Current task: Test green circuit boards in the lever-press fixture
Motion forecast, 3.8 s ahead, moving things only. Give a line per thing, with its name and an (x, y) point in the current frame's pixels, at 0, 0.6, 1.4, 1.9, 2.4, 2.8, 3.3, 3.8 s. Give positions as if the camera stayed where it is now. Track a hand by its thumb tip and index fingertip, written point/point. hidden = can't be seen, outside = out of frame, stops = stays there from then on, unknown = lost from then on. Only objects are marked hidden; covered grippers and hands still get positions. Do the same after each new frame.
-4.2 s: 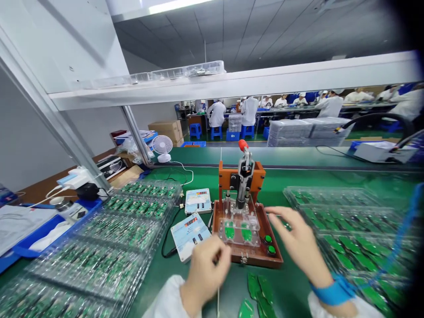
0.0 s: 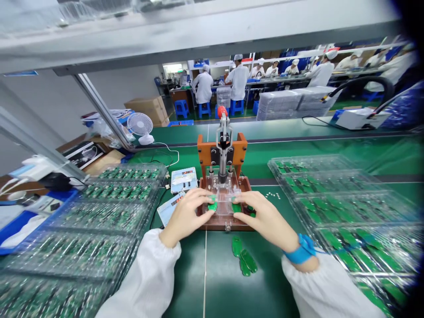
red-handled press lever: (223, 111) (223, 111) (222, 105) (219, 159) (220, 166) stops
green circuit board: (237, 208) (230, 206) (225, 206) (225, 206) (225, 206) (225, 206) (225, 206) hidden
left hand: (210, 210)/(213, 206) (214, 210)/(216, 207) (242, 258)/(245, 243) (242, 258)/(244, 248) (243, 257)/(243, 248) (222, 235)/(221, 238) (186, 216)/(189, 184) (183, 217)/(185, 183)
right hand: (237, 213)/(235, 205) (229, 212)/(225, 203) (222, 84)/(216, 100) (230, 168)/(206, 146) (230, 192)/(214, 185) (228, 195)/(218, 184) stops

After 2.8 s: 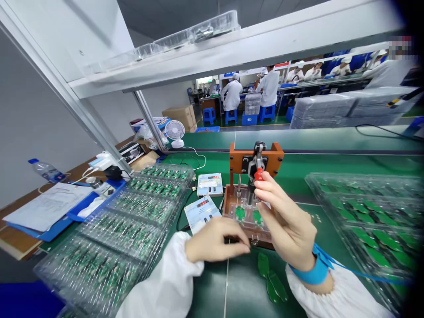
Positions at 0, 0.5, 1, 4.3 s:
left hand: (251, 247)/(248, 250) (210, 220)/(214, 189) (208, 220)/(211, 187) unknown

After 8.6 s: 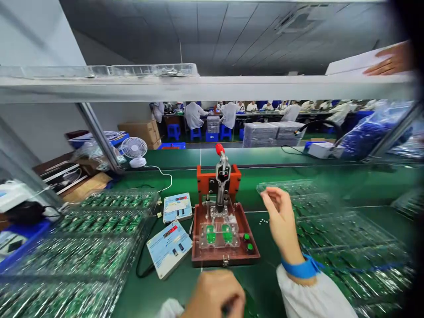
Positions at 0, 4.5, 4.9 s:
green circuit board: hidden (243, 272) (237, 284)
left hand: (232, 277)/(233, 293) (230, 296)/(239, 293) (233, 305)/(236, 297)
right hand: (262, 195)/(262, 189) (326, 304)/(312, 292) outside/(248, 309)

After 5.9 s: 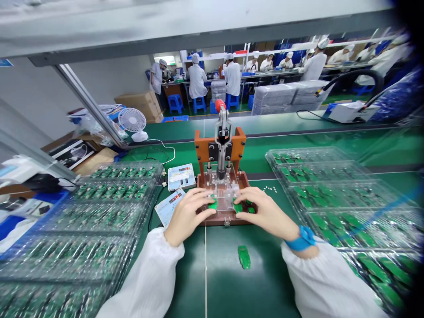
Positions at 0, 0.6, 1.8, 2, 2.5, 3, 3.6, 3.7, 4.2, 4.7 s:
red-handled press lever: (220, 105) (220, 105) (225, 138) (218, 154) (221, 162) stops
green circuit board: (238, 207) (230, 202) (226, 200) (226, 200) (226, 200) (226, 200) (226, 200) (226, 200) hidden hidden
left hand: (215, 210)/(214, 205) (214, 205)/(215, 202) (248, 254)/(251, 238) (248, 254)/(251, 239) (248, 251)/(250, 243) (193, 201)/(195, 198) (188, 213)/(189, 181) (188, 213)/(189, 181) (180, 213)/(183, 180) (180, 218)/(182, 183)
right hand: (237, 214)/(237, 207) (228, 211)/(227, 200) (223, 139)/(200, 108) (222, 168)/(204, 152) (222, 188)/(210, 182) (226, 188)/(217, 181) stops

